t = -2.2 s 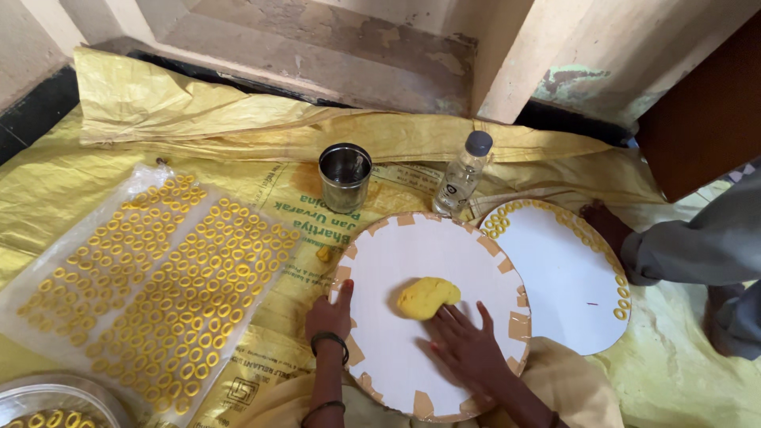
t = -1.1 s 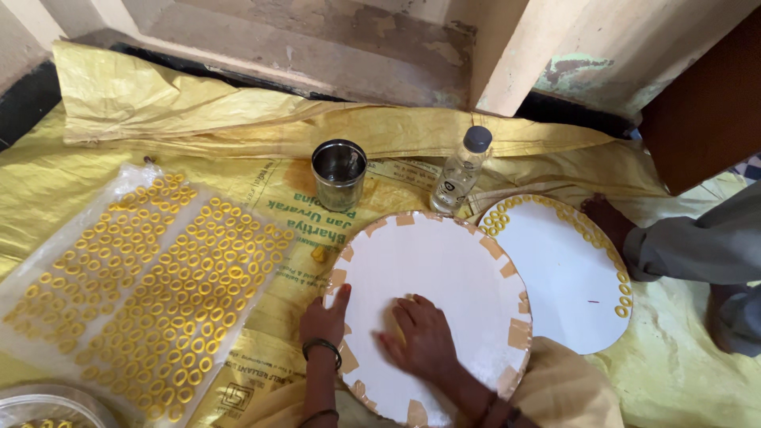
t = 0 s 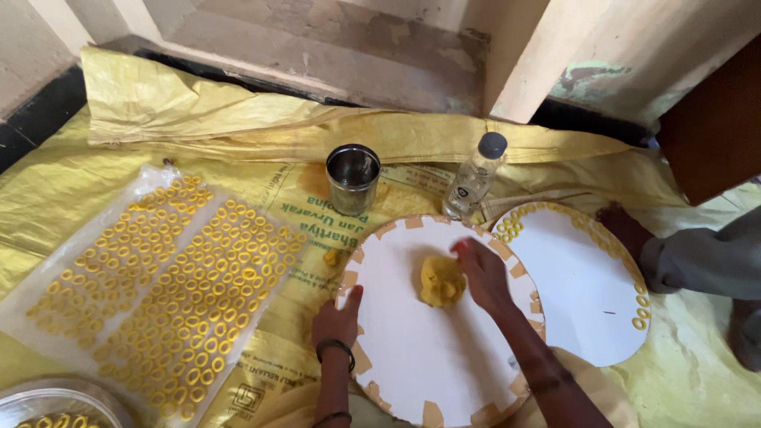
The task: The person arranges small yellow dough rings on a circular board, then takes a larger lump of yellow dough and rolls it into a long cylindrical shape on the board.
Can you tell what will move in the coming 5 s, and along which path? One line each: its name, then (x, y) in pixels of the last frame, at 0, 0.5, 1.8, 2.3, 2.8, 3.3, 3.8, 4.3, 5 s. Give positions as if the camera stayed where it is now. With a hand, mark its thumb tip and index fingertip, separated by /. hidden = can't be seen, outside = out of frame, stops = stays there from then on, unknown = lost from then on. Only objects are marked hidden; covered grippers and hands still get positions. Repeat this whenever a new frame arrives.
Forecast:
large lump of yellow dough: (441, 281) hidden (446, 275) (450, 288) (447, 310) (444, 319) (429, 281) (443, 264) (454, 291)
right hand: (463, 247)/(454, 256) (416, 299)/(417, 272) (435, 249)/(442, 263) (478, 259)/(468, 277) (419, 317)/(422, 282) (411, 342)/(424, 309) (408, 267)/(423, 269) (422, 321)/(436, 270) (404, 290)/(405, 262)

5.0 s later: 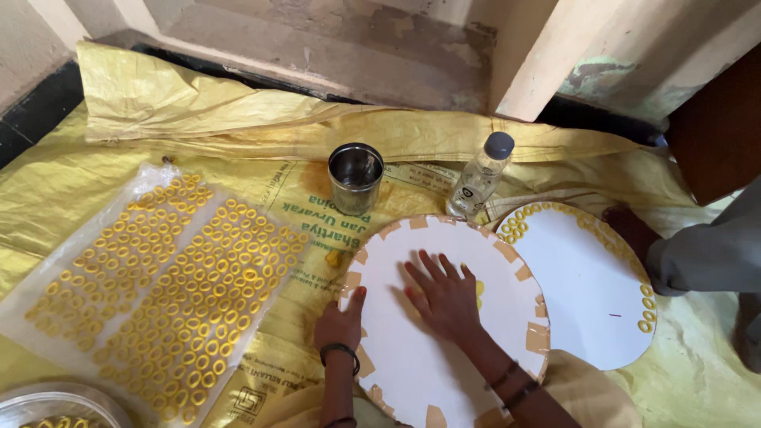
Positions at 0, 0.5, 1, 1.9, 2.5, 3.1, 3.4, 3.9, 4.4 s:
large lump of yellow dough: (458, 292) (462, 336) (455, 283) (434, 322) (435, 303) (436, 289) (428, 293) (449, 320) (422, 306)
right hand: (407, 291)/(408, 263) (421, 369)/(422, 334) (465, 263)/(456, 255) (418, 331)/(424, 295) (431, 272)/(427, 277) (439, 329)/(432, 298) (426, 253)/(419, 249) (406, 354)/(412, 311) (410, 301)/(416, 295)

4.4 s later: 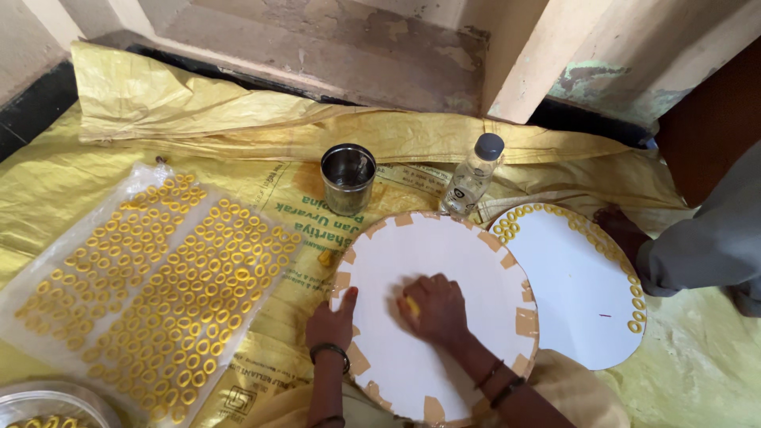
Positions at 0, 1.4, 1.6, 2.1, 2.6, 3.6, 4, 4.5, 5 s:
large lump of yellow dough: (415, 307) (436, 292) (433, 292) (450, 311) (417, 297) (440, 290) (437, 287) (429, 323) (414, 277)
right hand: (402, 302)/(409, 296) (463, 288)/(490, 239) (445, 285)/(467, 245) (406, 307)/(414, 268) (393, 265)/(410, 226) (388, 285)/(417, 245) (378, 280)/(401, 239) (426, 341)/(433, 296) (404, 238)/(421, 202)

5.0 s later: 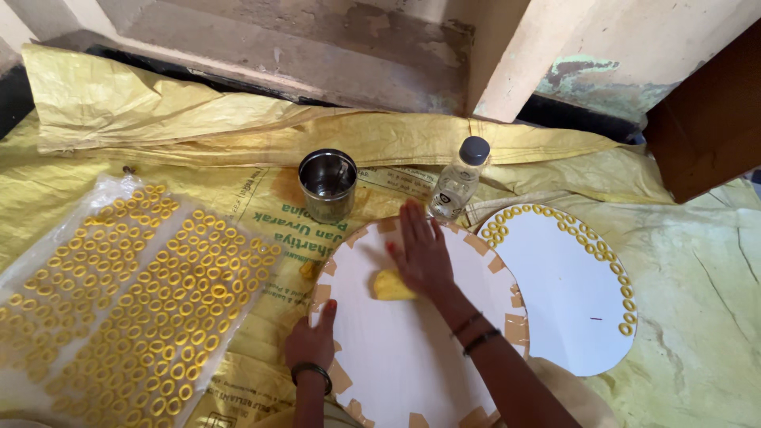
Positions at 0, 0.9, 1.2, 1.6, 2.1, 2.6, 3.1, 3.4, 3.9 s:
large lump of yellow dough: (402, 284) (412, 277) (426, 303) (419, 340) (419, 278) (424, 348) (414, 279) (426, 308) (431, 297)
right hand: (390, 244)/(406, 206) (378, 234)/(408, 200) (378, 310)/(384, 271) (419, 364)/(424, 316) (418, 230)/(425, 205) (418, 384)/(433, 333) (390, 232)/(415, 201) (389, 324)/(384, 283) (366, 296)/(382, 260)

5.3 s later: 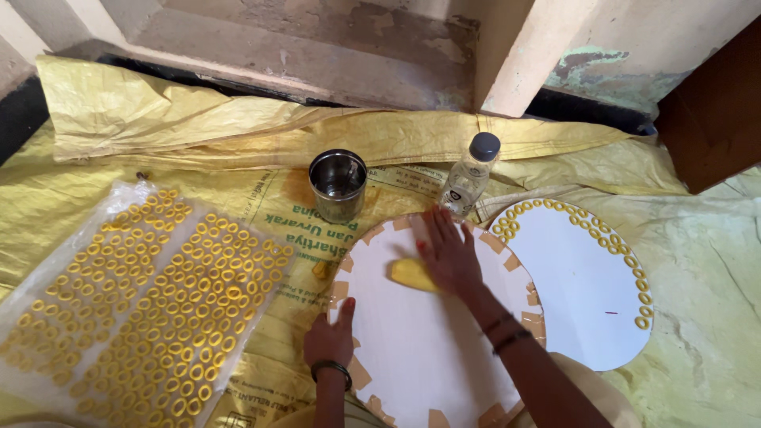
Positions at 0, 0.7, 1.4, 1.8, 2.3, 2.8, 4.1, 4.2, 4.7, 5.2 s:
large lump of yellow dough: (422, 276) (425, 300) (435, 333) (431, 296) (434, 300) (436, 322) (423, 306) stops
left hand: (353, 299)/(332, 323) (354, 301)/(332, 322) (353, 297)/(335, 323) (356, 301)/(336, 324) (356, 297)/(336, 321) (343, 286)/(328, 289) (444, 408)/(429, 420) (446, 410)/(429, 419) (466, 404)/(452, 383) (417, 310)/(398, 274)
right hand: (420, 240)/(430, 208) (426, 287)/(427, 251) (433, 368)/(423, 327) (381, 284)/(393, 247) (381, 315)/(380, 275) (415, 323)/(425, 279) (407, 329)/(478, 260) (409, 330)/(478, 260) (408, 328)/(468, 258) (437, 295)/(443, 264)

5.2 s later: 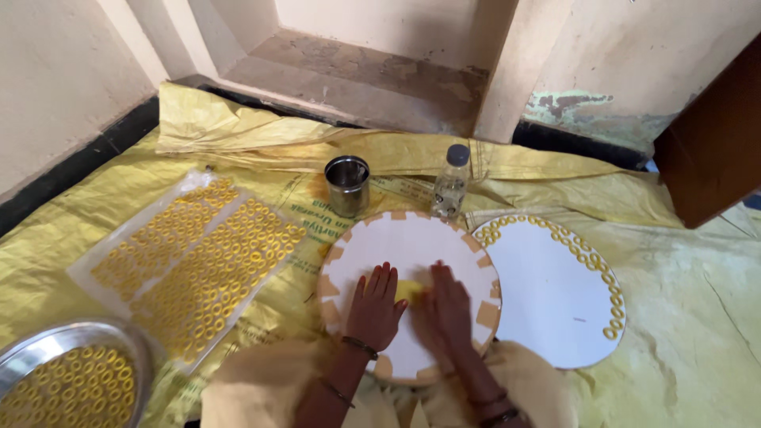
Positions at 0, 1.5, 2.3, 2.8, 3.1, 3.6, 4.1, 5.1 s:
large lump of yellow dough: (404, 291) (400, 298) (400, 274) (395, 292) (396, 277) (397, 267) (393, 295) (396, 277)
left hand: (405, 300)/(392, 267) (420, 311)/(398, 275) (419, 267)/(420, 242) (426, 316)/(412, 275) (438, 275)/(412, 245) (438, 258)/(430, 230) (438, 334)/(438, 298) (393, 270)/(380, 242)
right hand: (425, 291)/(434, 265) (461, 279)/(456, 267) (466, 287)/(457, 273) (478, 281)/(460, 268) (475, 285)/(458, 273) (479, 287)/(459, 275) (480, 281)/(459, 269) (472, 279)/(457, 267)

